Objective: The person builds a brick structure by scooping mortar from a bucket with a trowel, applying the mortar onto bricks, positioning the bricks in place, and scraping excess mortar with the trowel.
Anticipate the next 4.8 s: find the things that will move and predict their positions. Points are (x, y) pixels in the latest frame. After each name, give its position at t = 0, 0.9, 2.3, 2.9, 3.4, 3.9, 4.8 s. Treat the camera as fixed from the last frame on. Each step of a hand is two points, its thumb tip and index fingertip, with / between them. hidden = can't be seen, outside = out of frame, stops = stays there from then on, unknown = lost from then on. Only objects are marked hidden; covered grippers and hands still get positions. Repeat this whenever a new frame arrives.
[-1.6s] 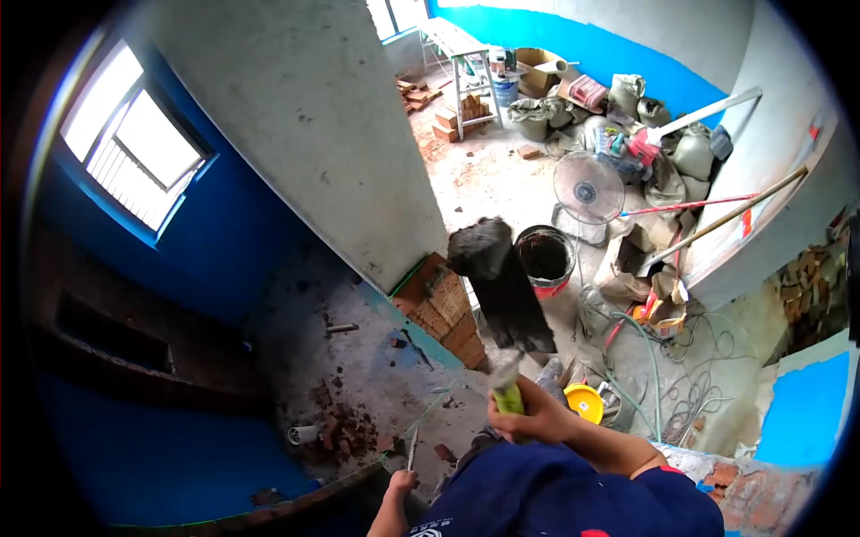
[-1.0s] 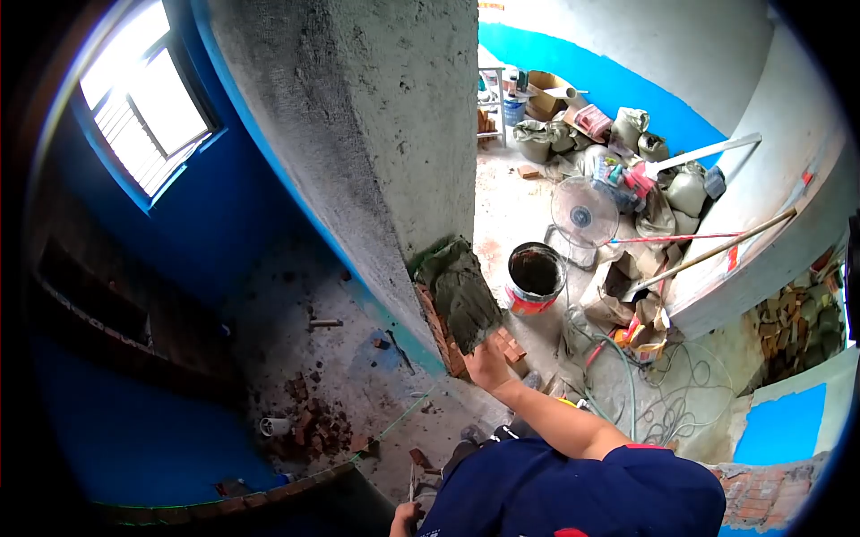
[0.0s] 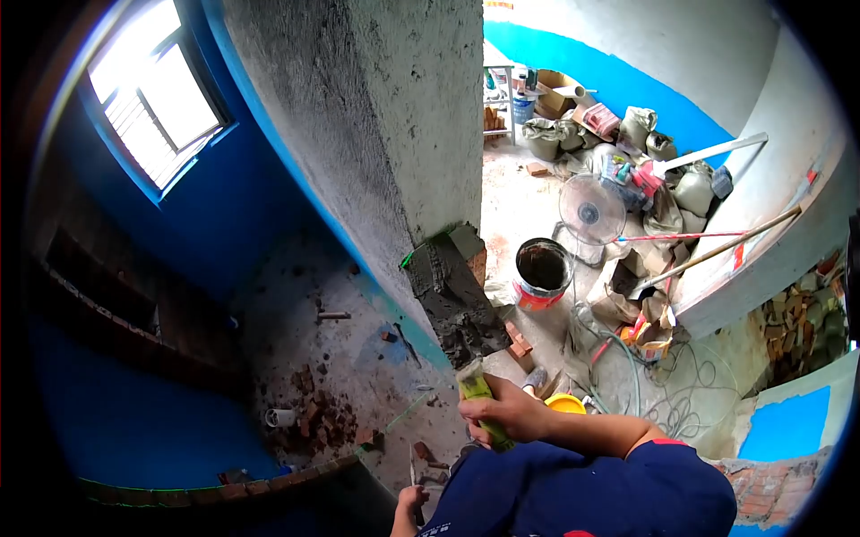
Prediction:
wide trowel with green handle: (461, 322) (484, 313) (581, 294) (569, 265) (567, 258) (561, 267) (592, 299)
narrow metal brick trowel: (413, 470) (416, 467) (511, 350) (557, 261) (548, 275) (538, 312) (481, 326)
left hand: (425, 486)/(427, 491) (428, 477)/(433, 482) (511, 362)/(505, 378) (561, 279)/(561, 289) (551, 291)/(545, 296) (547, 326)/(546, 334) (491, 335)/(487, 340)
right hand: (462, 406)/(465, 406) (505, 408)/(503, 408) (596, 327)/(596, 324) (581, 287)/(585, 288) (586, 275)/(588, 273) (567, 274)/(574, 283) (600, 299)/(608, 310)

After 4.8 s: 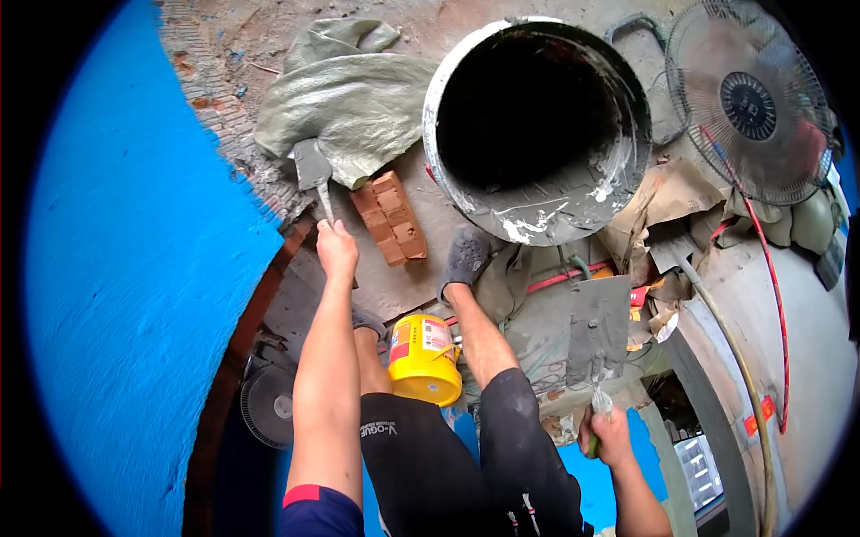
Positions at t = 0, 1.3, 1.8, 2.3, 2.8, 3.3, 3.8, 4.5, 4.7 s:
wide trowel with green handle: (598, 342) hidden (509, 142) (627, 296) outside outside hidden hidden hidden
narrow metal brick trowel: (321, 192) (340, 192) stops
red clay brick: (400, 215) (404, 204) (424, 226) (404, 362) hidden hidden hidden hidden hidden
left hand: (339, 220)/(330, 225) (422, 205)/(379, 185) (431, 241)/(410, 217) (324, 374)/(384, 351) unknown
right hand: (597, 413)/(589, 425) (515, 134)/(534, 122) (542, 137)/(575, 131) (670, 389)/(673, 362) unknown

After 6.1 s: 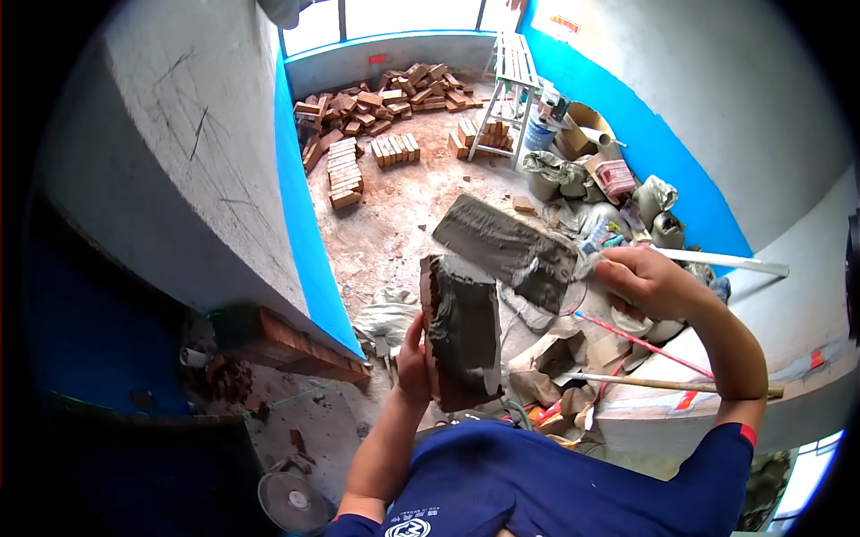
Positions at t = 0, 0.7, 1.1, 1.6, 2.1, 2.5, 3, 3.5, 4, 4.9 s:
wide trowel with green handle: (521, 255) (474, 366) (520, 322) (512, 360) (506, 322) (532, 271) (506, 318) (495, 322) (517, 358) (477, 330)
red clay brick: (461, 332) (466, 282) (455, 277) (447, 250) (442, 281) (445, 318) (445, 332) (421, 309) (419, 282) (358, 407)
left hand: (419, 314)/(457, 304) (451, 302)/(444, 279) (429, 271)/(446, 258) (404, 243)/(442, 227) (399, 280)/(436, 260) (413, 318)/(440, 295) (409, 326)/(434, 309) (387, 332)/(403, 300) (396, 281)/(427, 262) (326, 403)/(377, 382)
right hand: (596, 268)/(616, 294) (527, 344)/(551, 364) (588, 335)/(586, 367) (567, 398)/(563, 405) (575, 354)/(578, 351) (579, 317)/(586, 316) (566, 347)/(562, 365) (560, 358)/(552, 374) (545, 380)/(547, 392) (492, 317)/(487, 324)

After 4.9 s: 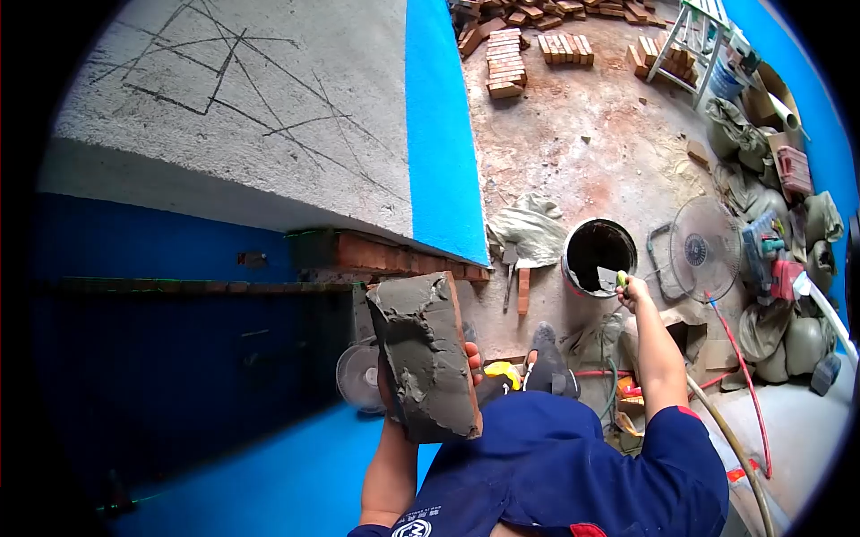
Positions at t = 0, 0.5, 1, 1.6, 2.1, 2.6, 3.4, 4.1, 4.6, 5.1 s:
wide trowel with green handle: (607, 278) (612, 267) (596, 296) stops
narrow metal brick trowel: (509, 274) (509, 274) (509, 274) (509, 274) (510, 271) (581, 303) (609, 296) hidden hidden hidden
red clay brick: (425, 356) (424, 354) (441, 349) (445, 358) (432, 357) (365, 388) (205, 298) (224, 243) (238, 240) (232, 237)
left hand: (393, 344)/(457, 335) (412, 355)/(447, 338) (437, 342)/(460, 348) (447, 349)/(462, 359) (438, 342)/(453, 353) (356, 386)/(384, 374) (216, 319)/(194, 313) (271, 239)/(211, 276) (274, 244)/(219, 263) (262, 261)/(220, 267)
right hand: (626, 275)/(618, 280) (625, 292)/(623, 279) (593, 298)/(598, 287) (500, 292)/(512, 286) (507, 291)/(510, 293) (590, 330)/(593, 330) (613, 331)/(613, 334) (619, 319)/(621, 322) (618, 328)/(622, 333) (618, 341)/(621, 347)

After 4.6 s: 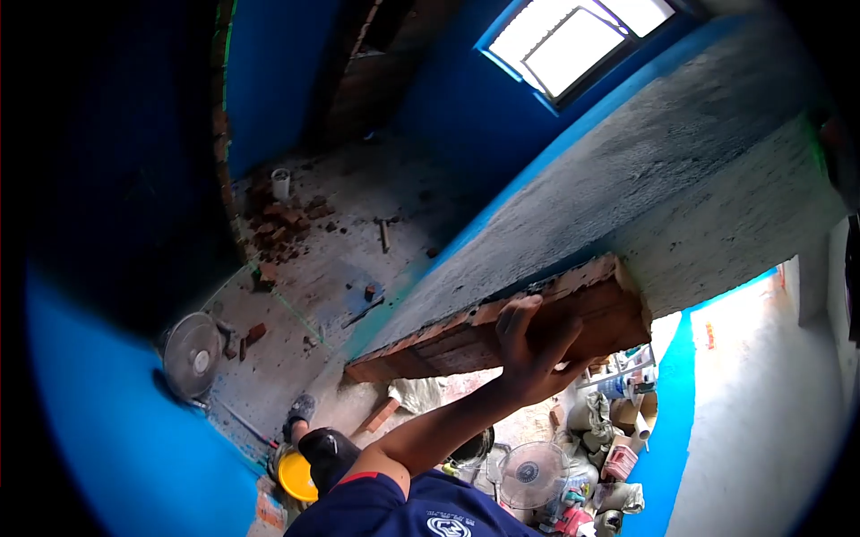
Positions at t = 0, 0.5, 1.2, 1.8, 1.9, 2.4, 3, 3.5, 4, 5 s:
narrow metal brick trowel: hidden hidden (491, 462) (510, 454) (469, 440) (467, 431) (487, 371) (487, 370) (486, 371) (491, 425)
red clay brick: (578, 317) (579, 307) (588, 309) (580, 314) (586, 316) (582, 316) (576, 309) (565, 299) (568, 302) (571, 306)
left hand: (590, 355)/(582, 322) (589, 359)/(574, 321) (583, 366)/(566, 318) (555, 337)/(554, 324) (556, 350)/(553, 331) (558, 336)/(555, 326) (550, 333)/(549, 320) (530, 334)/(531, 330) (536, 333)/(535, 331) (532, 348)/(533, 333)
right hand: (506, 493)/(505, 497) (506, 500)/(505, 505) (483, 491)/(482, 496) (521, 491)/(521, 492) (506, 486)/(512, 486) (505, 461)/(505, 452) (519, 419)/(517, 415) (523, 425)/(522, 423) (524, 423)/(524, 422) (556, 469)/(543, 465)

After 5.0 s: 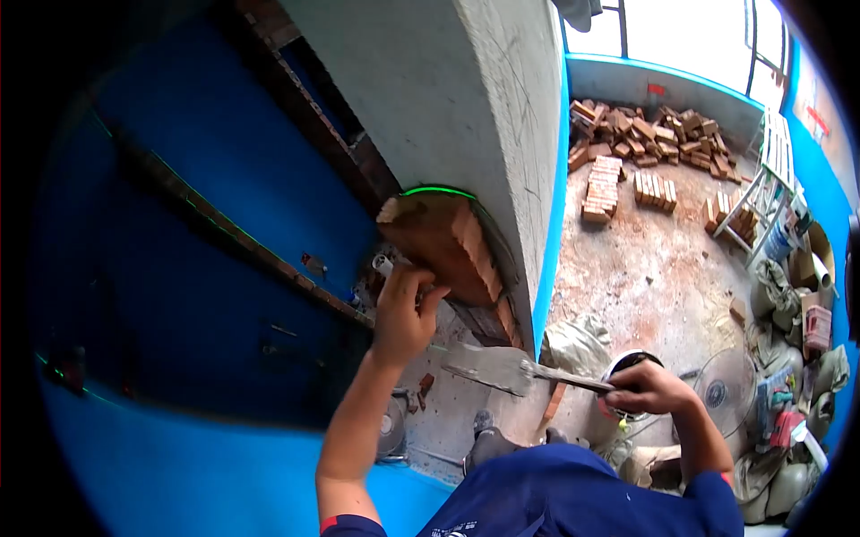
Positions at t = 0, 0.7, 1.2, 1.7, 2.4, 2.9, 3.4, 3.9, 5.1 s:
narrow metal brick trowel: (524, 372) (427, 311) (444, 284) (517, 362) (476, 331) (480, 327) (510, 378) (526, 333) (419, 316)
left hand: (451, 293)/(434, 283) (460, 280)/(451, 282) (464, 286)/(454, 286) (454, 287)/(439, 283) (453, 278)/(437, 276) (461, 278)/(436, 277) (387, 305)/(380, 307) (394, 393)/(393, 398) (394, 405)/(392, 409)
right hand: (610, 402)/(607, 399) (537, 333)/(540, 331) (547, 334)/(548, 333) (587, 398)/(592, 392) (541, 355)/(556, 356) (551, 362)/(566, 359) (557, 405)/(577, 405) (566, 368)/(578, 358) (399, 368)/(401, 380)

